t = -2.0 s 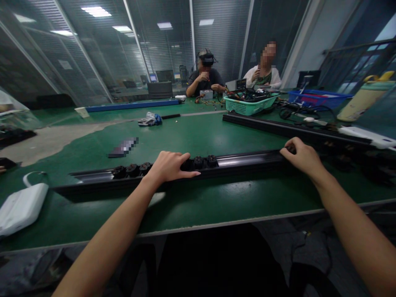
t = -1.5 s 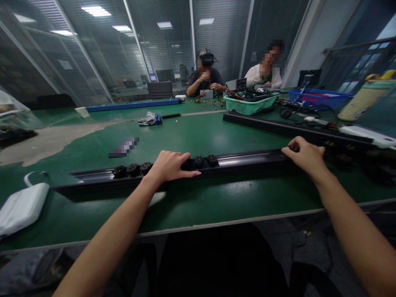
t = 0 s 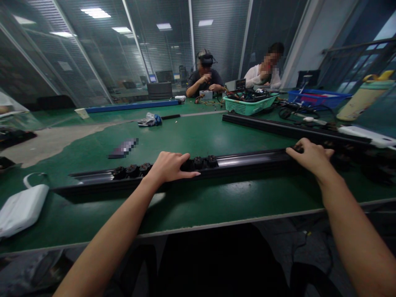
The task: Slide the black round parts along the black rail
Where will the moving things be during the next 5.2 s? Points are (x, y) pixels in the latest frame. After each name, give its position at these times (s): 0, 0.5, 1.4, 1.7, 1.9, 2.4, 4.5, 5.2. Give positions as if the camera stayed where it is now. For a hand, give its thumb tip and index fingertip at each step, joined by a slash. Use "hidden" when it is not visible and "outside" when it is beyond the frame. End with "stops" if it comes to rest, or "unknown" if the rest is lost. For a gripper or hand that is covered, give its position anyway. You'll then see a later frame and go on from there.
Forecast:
black round plastic part: (299, 148) (299, 148) (303, 147) (304, 147) (304, 147) (306, 147) hidden (317, 147)
right hand: (286, 149)/(295, 150) (286, 149)/(294, 148) (290, 149)/(300, 148) (290, 148)/(300, 148) (291, 148)/(301, 148) (294, 148)/(303, 148) unknown

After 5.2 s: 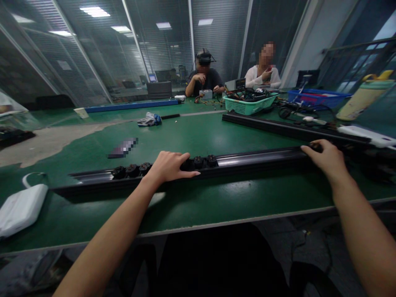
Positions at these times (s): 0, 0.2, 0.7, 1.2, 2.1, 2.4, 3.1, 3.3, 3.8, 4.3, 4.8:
black round plastic part: (317, 147) (319, 147) (322, 147) (326, 146) (340, 150) (338, 153) hidden hidden hidden hidden hidden
right hand: (302, 148)/(309, 146) (303, 148)/(311, 146) (307, 147)/(316, 145) (310, 147)/(318, 145) (327, 151)/(338, 148) (327, 156)/(330, 153) (332, 143)/(330, 141) (313, 142)/(310, 138) (233, 166)/(224, 153) (208, 166)/(207, 160) (208, 165)/(207, 160)

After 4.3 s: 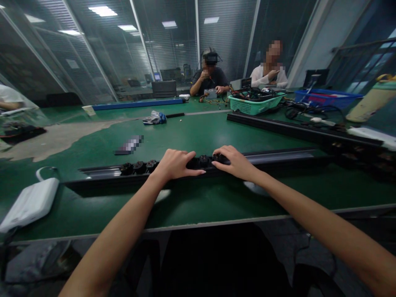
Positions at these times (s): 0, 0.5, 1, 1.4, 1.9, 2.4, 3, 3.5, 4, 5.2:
black round plastic part: (218, 159) (220, 159) (220, 159) (220, 159) (221, 159) (222, 159) (223, 158) (223, 157) (225, 158) (227, 156)
right hand: (214, 164)/(213, 159) (214, 164)/(213, 158) (216, 164)/(214, 157) (215, 163)/(214, 159) (216, 162)/(216, 159) (217, 162)/(217, 159) (217, 161)/(218, 159) (216, 160)/(219, 159) (217, 159)/(220, 159) (220, 159)/(223, 158)

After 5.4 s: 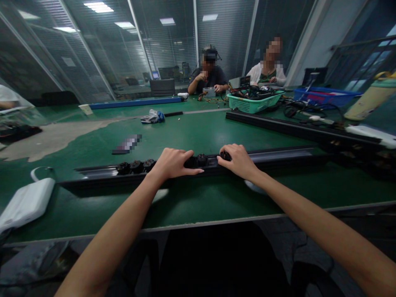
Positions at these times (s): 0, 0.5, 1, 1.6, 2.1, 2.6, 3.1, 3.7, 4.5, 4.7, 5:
black round plastic part: (226, 155) (228, 155) (229, 155) (230, 154) (231, 154) (232, 154) (233, 154) stops
right hand: (218, 158)/(221, 157) (219, 158)/(223, 157) (220, 157)/(224, 157) (222, 158)/(225, 157) (223, 157)/(226, 157) (224, 157)/(228, 156) (225, 157)/(230, 156) (226, 157)/(231, 155) stops

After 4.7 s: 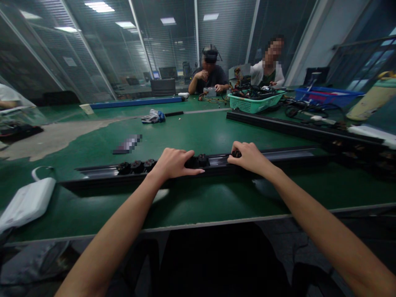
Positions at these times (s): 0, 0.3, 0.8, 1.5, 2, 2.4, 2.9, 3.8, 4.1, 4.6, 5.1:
black round plastic part: (236, 153) (238, 153) (238, 153) (240, 153) (241, 152) (241, 153) (242, 153) (246, 152) (247, 152) stops
right hand: (229, 157)/(234, 155) (230, 156)/(234, 155) (231, 157)/(236, 156) (232, 157)/(237, 155) (234, 157)/(239, 155) (235, 158)/(238, 154) (234, 157)/(239, 155) (238, 157)/(243, 154) (239, 157)/(244, 154) stops

